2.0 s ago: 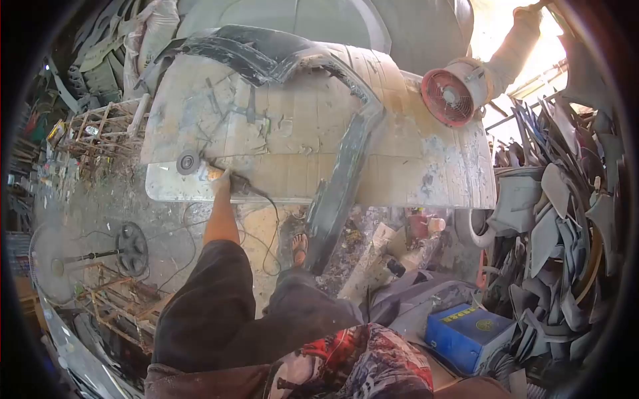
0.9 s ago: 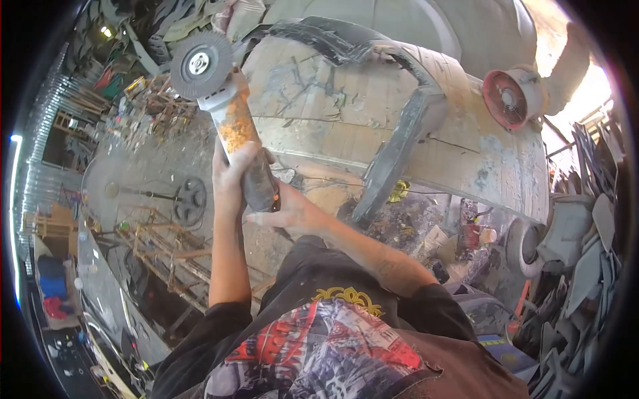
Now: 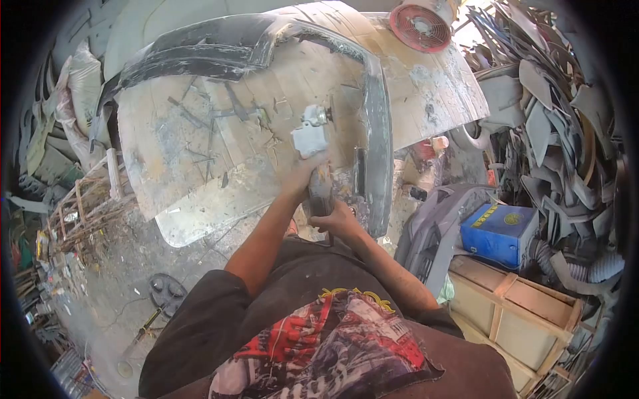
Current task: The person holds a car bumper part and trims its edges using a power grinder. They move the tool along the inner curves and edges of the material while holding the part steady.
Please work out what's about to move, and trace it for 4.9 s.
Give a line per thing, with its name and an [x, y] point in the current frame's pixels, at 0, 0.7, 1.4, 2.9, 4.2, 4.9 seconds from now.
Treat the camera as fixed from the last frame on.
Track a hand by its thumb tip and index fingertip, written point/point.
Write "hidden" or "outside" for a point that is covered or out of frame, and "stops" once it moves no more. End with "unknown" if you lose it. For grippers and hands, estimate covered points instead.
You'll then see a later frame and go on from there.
orange and grey angle grinder: [318, 165] [319, 169] [324, 173] [328, 173] [328, 175] [322, 171]
left hand: [324, 154]/[323, 150] [327, 151]/[333, 158] [337, 157]/[341, 162] [342, 159]/[344, 162] [343, 158]/[346, 162] [336, 154]/[337, 160]
right hand: [308, 220]/[315, 204] [364, 198]/[392, 180] [365, 200]/[388, 185] stops

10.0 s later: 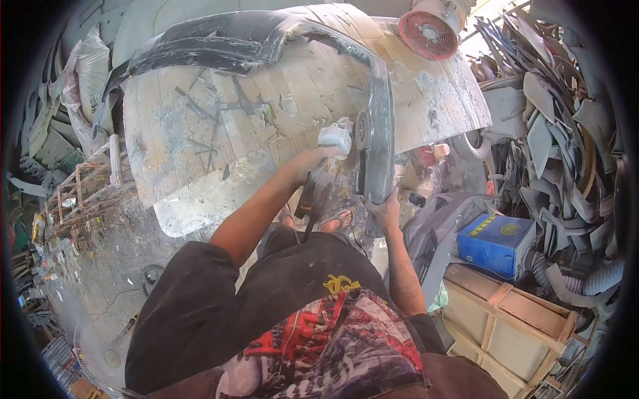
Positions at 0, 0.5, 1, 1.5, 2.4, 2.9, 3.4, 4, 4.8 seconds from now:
left hand: [339, 151]/[341, 159] [347, 151]/[347, 157] [349, 151]/[348, 157] [347, 148]/[348, 155] [353, 147]/[351, 155] [343, 146]/[344, 153] [345, 145]/[345, 153] [349, 146]/[347, 153] [336, 145]/[339, 152]

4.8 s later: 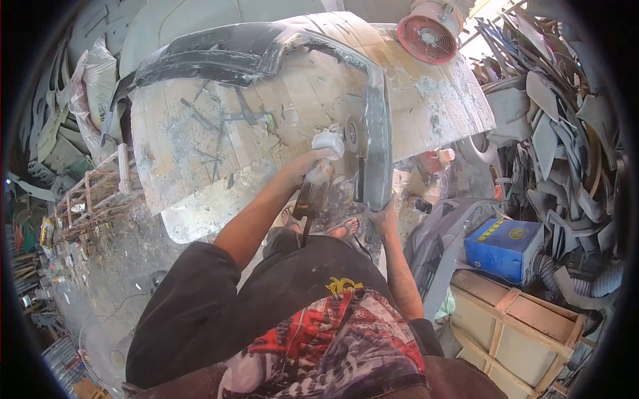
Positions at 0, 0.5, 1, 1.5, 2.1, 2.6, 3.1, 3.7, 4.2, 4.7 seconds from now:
orange and grey angle grinder: [321, 172] [333, 162] [336, 161] [337, 157] [336, 155] stops
left hand: [333, 154]/[336, 160] [331, 139]/[344, 147] [331, 137]/[347, 147] [333, 135]/[349, 144] stops

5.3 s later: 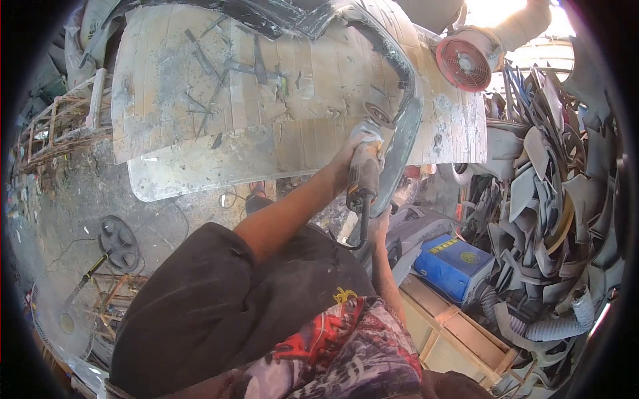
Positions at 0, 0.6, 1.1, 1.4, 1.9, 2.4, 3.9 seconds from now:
orange and grey angle grinder: [365, 155] [356, 150] [360, 154] [363, 155] [363, 153] [361, 151] [293, 159]
left hand: [365, 133]/[381, 148] [356, 128]/[369, 141] [363, 133]/[376, 147] [365, 133]/[380, 147] [366, 131]/[381, 145] [367, 131]/[379, 144] [300, 132]/[311, 141]

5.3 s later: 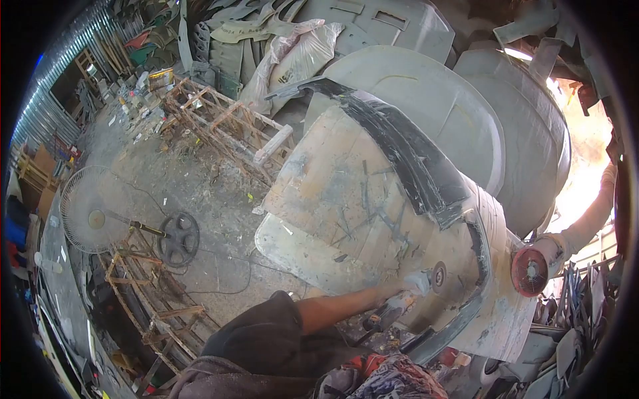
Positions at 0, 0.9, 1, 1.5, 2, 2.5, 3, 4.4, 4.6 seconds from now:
left hand: [417, 289]/[418, 298] [416, 290]/[418, 298] [415, 290]/[417, 298] [415, 291]/[415, 300] [410, 291]/[413, 299] [412, 291]/[414, 300] [400, 310]/[412, 295] [412, 290]/[415, 298] [413, 291]/[415, 299]

